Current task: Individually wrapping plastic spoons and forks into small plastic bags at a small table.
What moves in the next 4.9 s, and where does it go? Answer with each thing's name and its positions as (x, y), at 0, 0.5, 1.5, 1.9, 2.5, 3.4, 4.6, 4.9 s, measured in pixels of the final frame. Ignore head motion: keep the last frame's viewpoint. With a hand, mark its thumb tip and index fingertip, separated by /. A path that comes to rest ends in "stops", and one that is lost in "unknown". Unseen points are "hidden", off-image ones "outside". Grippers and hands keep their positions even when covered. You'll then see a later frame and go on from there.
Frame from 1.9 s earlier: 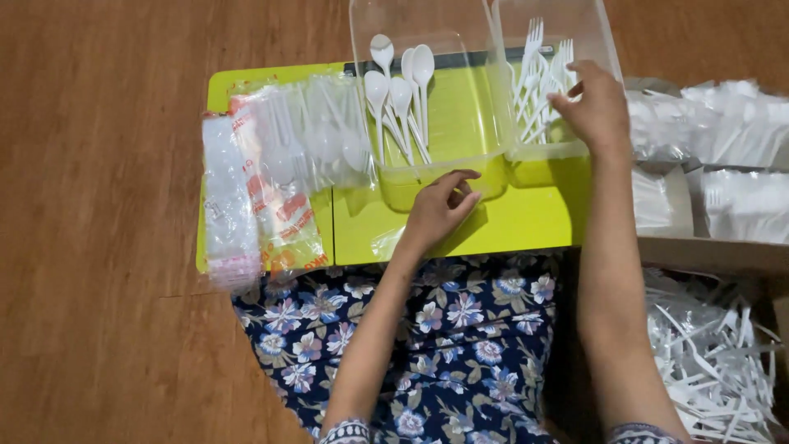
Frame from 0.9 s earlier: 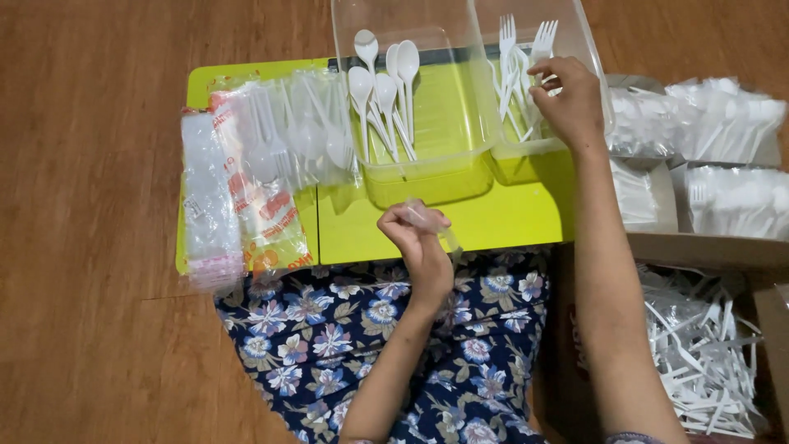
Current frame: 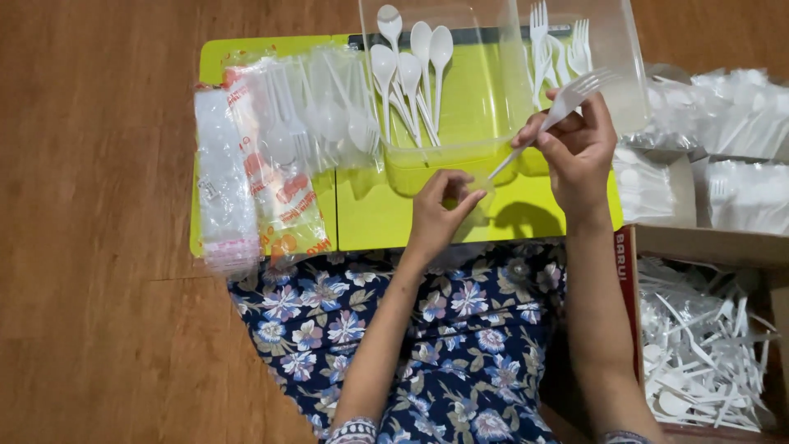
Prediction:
white plastic fork: (547, 122) (529, 123) (543, 122) (538, 125) (538, 123) (552, 117) (533, 134) (501, 152)
right hand: (535, 135)/(553, 92) (518, 138)/(527, 99) (539, 127)/(547, 101) (531, 130)/(537, 107) (532, 127)/(539, 100) (536, 133)/(583, 76) (522, 152)/(544, 102) (510, 146)/(513, 119)

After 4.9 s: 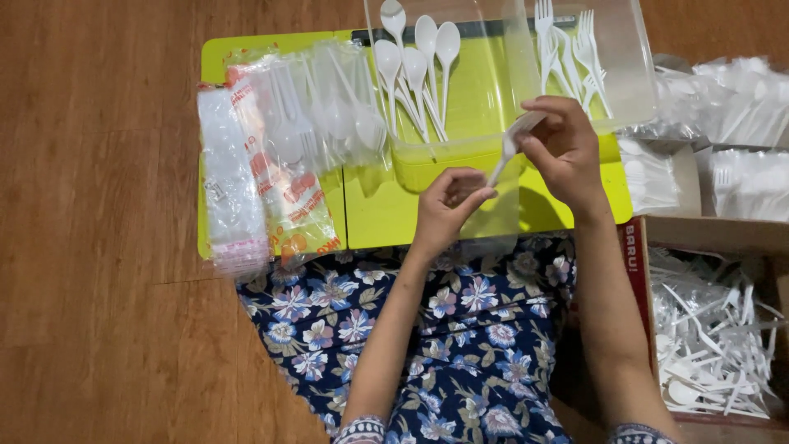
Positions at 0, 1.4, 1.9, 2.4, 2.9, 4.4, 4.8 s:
small clear plastic bag: (489, 222) (489, 225) (489, 227) (489, 229) (488, 234) (440, 265) (295, 98)
white plastic fork: (509, 148) (490, 209) (490, 211) (490, 216) (490, 232) (448, 263) (307, 89)
white plastic spoon: hidden (525, 59) (525, 77) (506, 105) (492, 146) (432, 263) (274, 89)
left hand: (493, 193)/(481, 174) (491, 185)/(467, 149) (493, 188)/(469, 151) (491, 188)/(468, 147) (500, 203)/(488, 178) (457, 230)/(456, 216) (259, 71)/(262, 62)
right hand: (517, 142)/(521, 114) (503, 105)/(506, 83) (498, 126)/(505, 104) (479, 152)/(492, 121) (509, 132)/(547, 68) (504, 206)/(510, 180) (517, 207)/(519, 189)

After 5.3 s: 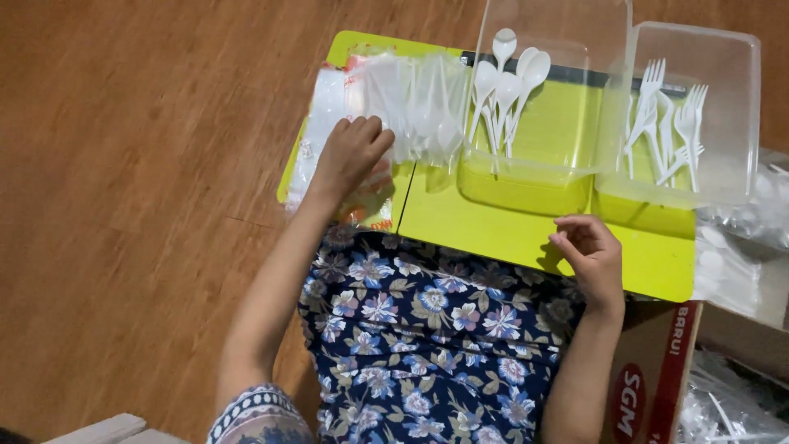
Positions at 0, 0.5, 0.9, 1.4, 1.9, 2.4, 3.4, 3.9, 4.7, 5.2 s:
small clear plastic bag: hidden hidden hidden hidden (449, 333) (519, 259) (522, 248) (521, 252) (514, 253) (515, 258)
white plastic fork: hidden hidden hidden hidden hidden hidden (702, 208) (665, 223) (609, 213) (566, 222)
left hand: (378, 136)/(384, 140) (386, 170)/(391, 152) (361, 249)/(363, 231) (376, 237)/(376, 220) (481, 370)/(479, 363) (534, 208)/(534, 193) (535, 212)/(538, 207) (537, 234)/(545, 230) (540, 227)/(545, 220) (540, 230)/(543, 224)
right hand: (549, 236)/(555, 223) (549, 240)/(555, 227) (549, 242)/(553, 229) (550, 241)/(553, 228) (541, 242)/(546, 228) (557, 240)/(557, 236) (679, 186)/(729, 159) (637, 227)/(645, 231) (569, 229)/(615, 194) (587, 216)/(642, 189)

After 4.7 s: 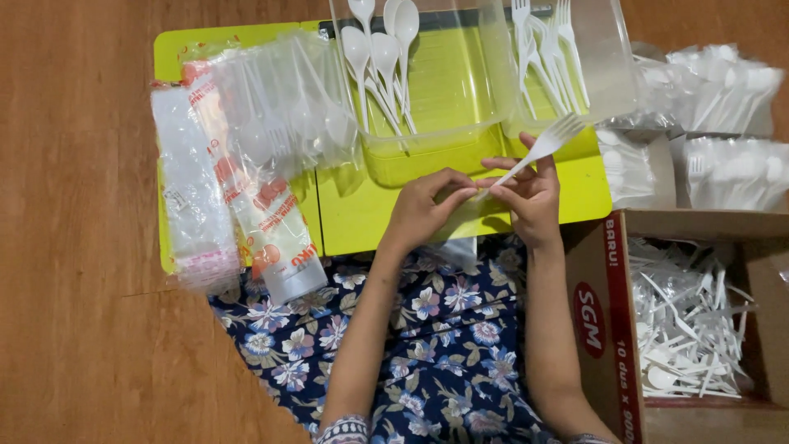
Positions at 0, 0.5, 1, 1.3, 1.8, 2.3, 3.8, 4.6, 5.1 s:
small clear plastic bag: (456, 232) (458, 236) (455, 238) (448, 247) (453, 250) (457, 253) (458, 263) (460, 259) (342, 163)
white plastic fork: (528, 159) (492, 182) (478, 215) (464, 237) (470, 235) (474, 238) (477, 253) (474, 255) (362, 166)
white plastic spoon: (406, 52) (406, 52) (406, 52) (406, 52) (406, 52) outside (515, 178) (449, 252) (333, 172)
left hand: (472, 197)/(474, 188) (472, 200)/(473, 192) (470, 197)/(469, 189) (468, 195)/(468, 187) (463, 195)/(464, 185) (476, 194)/(475, 185) (489, 210)/(486, 178) (472, 209)/(484, 188) (343, 116)/(338, 69)
right hand: (498, 186)/(527, 138) (511, 170)/(550, 127) (492, 181)/(504, 150) (494, 193)/(482, 187) (416, 76)/(415, 67) (428, 37)/(430, 25) (529, 163)/(581, 146) (531, 175)/(520, 152) (518, 175)/(515, 158)

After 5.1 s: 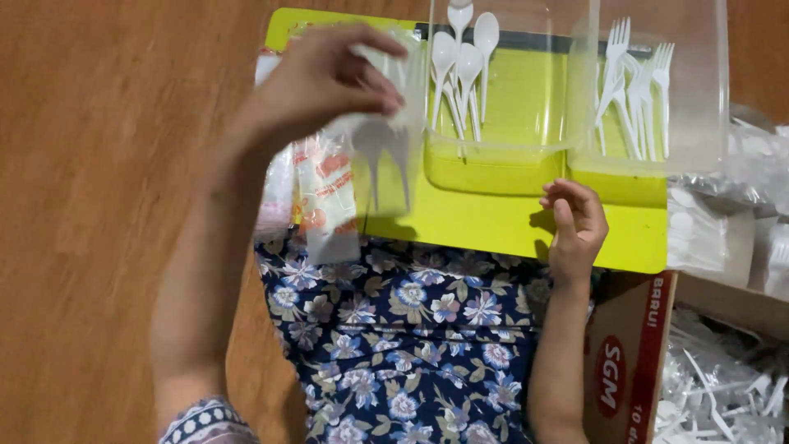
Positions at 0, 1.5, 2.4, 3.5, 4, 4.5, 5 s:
small clear plastic bag: hidden hidden hidden (362, 272) (494, 283) (501, 272) (512, 265)
white plastic fork: hidden hidden hidden hidden hidden (625, 138) (651, 134)
left hand: (392, 106)/(399, 64) (336, 258)/(332, 248) (335, 255)/(335, 254) (356, 299)/(357, 292) (498, 236)/(504, 226) (529, 239)/(533, 233) (525, 241)/(529, 220)
right hand: (556, 202)/(558, 184) (507, 216)/(506, 203) (484, 224)/(455, 199) (364, 297)/(376, 250) (585, 294)/(561, 278) (635, 159)/(640, 150) (661, 129)/(665, 122)

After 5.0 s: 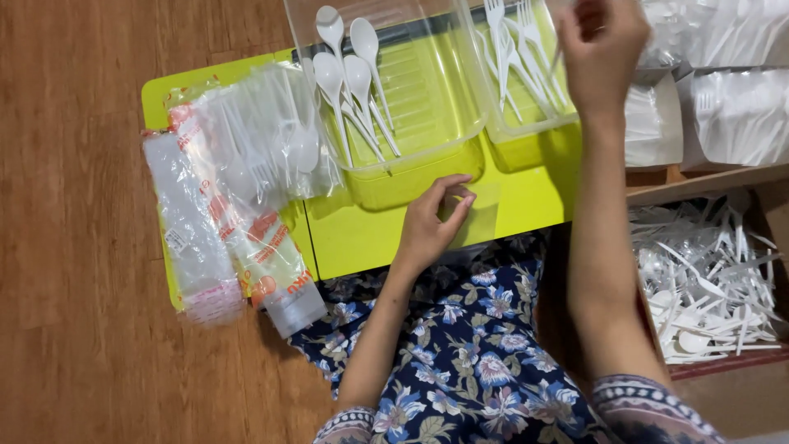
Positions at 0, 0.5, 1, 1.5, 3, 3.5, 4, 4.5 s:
white plastic fork: (562, 37) (557, 147) (545, 160) (508, 188) (482, 218) stops
white plastic spoon: (371, 64) (371, 64) (371, 64) (371, 64) (371, 64) (389, 42) (542, 118) (552, 134)
left hand: (472, 203)/(469, 179) (476, 208)/(474, 185) (475, 211)/(479, 196) (471, 209)/(469, 175) (467, 201)/(458, 170) (470, 201)/(463, 172) (472, 205)/(472, 189) (470, 209)/(474, 198)
right hand: (570, 28)/(573, 19) (558, 149)/(554, 146) (561, 158)/(550, 151) (519, 173)/(501, 181) (392, 79)/(409, 55) (402, 69)/(404, 61) (514, 141)/(529, 129) (536, 152)/(545, 141)

